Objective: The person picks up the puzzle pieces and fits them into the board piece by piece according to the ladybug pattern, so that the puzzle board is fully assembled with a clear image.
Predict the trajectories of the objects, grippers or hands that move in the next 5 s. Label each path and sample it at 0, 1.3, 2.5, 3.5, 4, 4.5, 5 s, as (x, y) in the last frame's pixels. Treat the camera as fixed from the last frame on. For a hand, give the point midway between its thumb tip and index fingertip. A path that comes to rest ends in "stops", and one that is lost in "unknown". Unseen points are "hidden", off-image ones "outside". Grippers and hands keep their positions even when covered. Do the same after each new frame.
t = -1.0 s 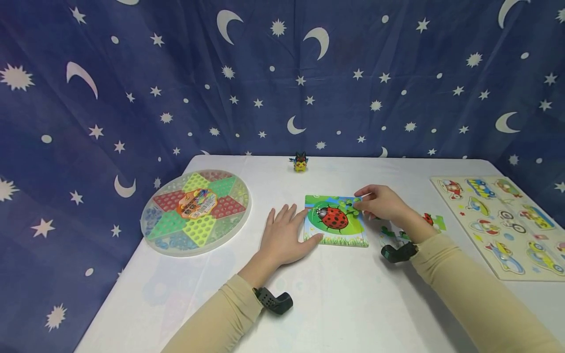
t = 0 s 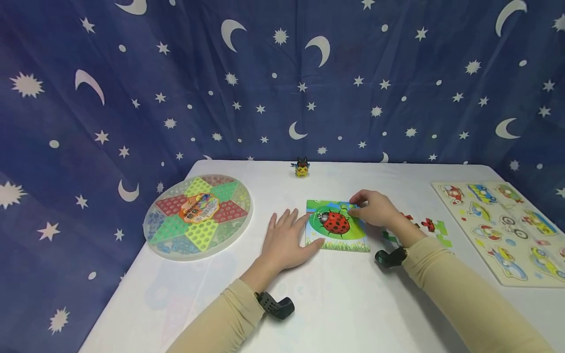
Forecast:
right hand: (349, 207) (356, 205) (384, 214) (385, 218) (382, 218) (378, 216) (375, 212)

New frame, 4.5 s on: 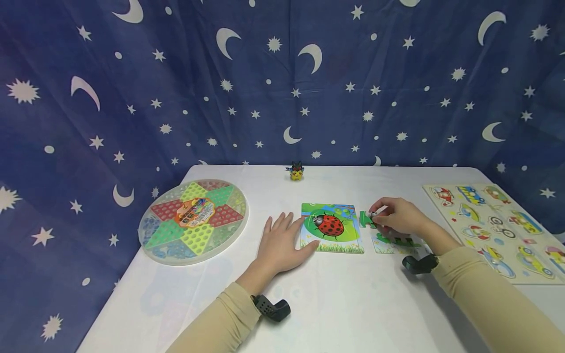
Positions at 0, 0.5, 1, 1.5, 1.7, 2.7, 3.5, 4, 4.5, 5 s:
green ladybug-head puzzle piece: (368, 218) (364, 216) (356, 216) (351, 217) (348, 217) (336, 219) (328, 220) (320, 221) (315, 222) (313, 222)
right hand: (371, 218) (368, 214) (360, 214) (354, 217) (351, 218) (340, 220) (332, 221) (326, 223) (319, 223) (317, 225)

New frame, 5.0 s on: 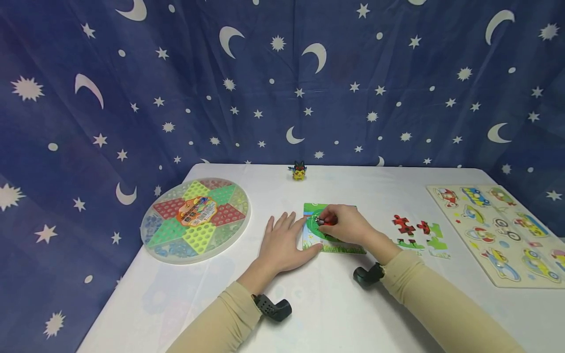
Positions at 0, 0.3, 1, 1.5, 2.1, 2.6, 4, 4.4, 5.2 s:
right hand: (319, 225) (318, 225) (316, 226) (315, 228) (314, 225) (321, 220) (366, 215) (375, 216) (393, 221)

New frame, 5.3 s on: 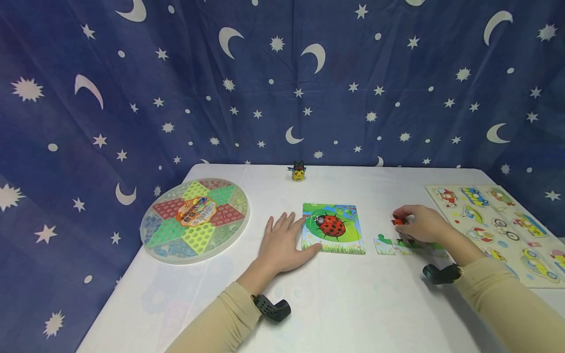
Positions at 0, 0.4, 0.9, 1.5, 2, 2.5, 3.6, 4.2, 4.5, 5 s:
red black-spotted puzzle piece: (399, 222) (400, 223) (400, 222) (397, 219) (391, 216) (377, 216) (365, 216) (350, 222) (347, 225) (343, 225)
right hand: (393, 222) (398, 224) (397, 225) (393, 221) (389, 217) (374, 216) (362, 213) (349, 220) (346, 221) (343, 222)

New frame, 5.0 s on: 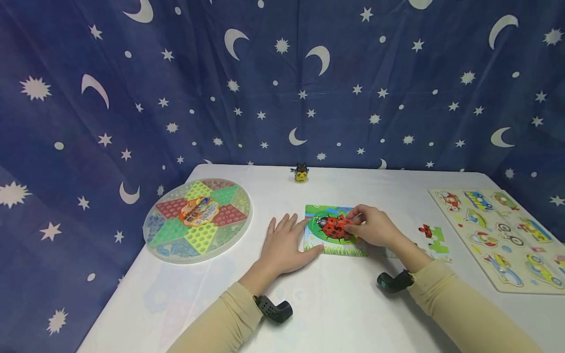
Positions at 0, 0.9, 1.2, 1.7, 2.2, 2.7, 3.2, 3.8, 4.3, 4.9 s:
red black-spotted puzzle piece: (345, 227) (334, 225) stops
right hand: (345, 224) (338, 223) (338, 224) (336, 226) (335, 227) (338, 226) (354, 223) (369, 223) (384, 223) (410, 225)

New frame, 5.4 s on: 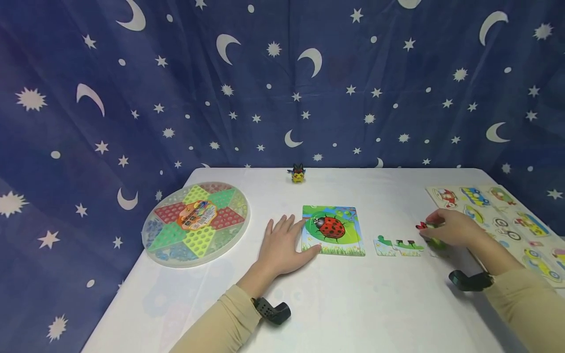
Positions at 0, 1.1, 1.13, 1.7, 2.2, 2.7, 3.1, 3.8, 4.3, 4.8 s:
red and light green puzzle piece: (426, 227) (421, 224) (421, 224) (420, 222) (418, 216) (407, 218) (396, 219) (374, 219) (366, 225) (360, 226)

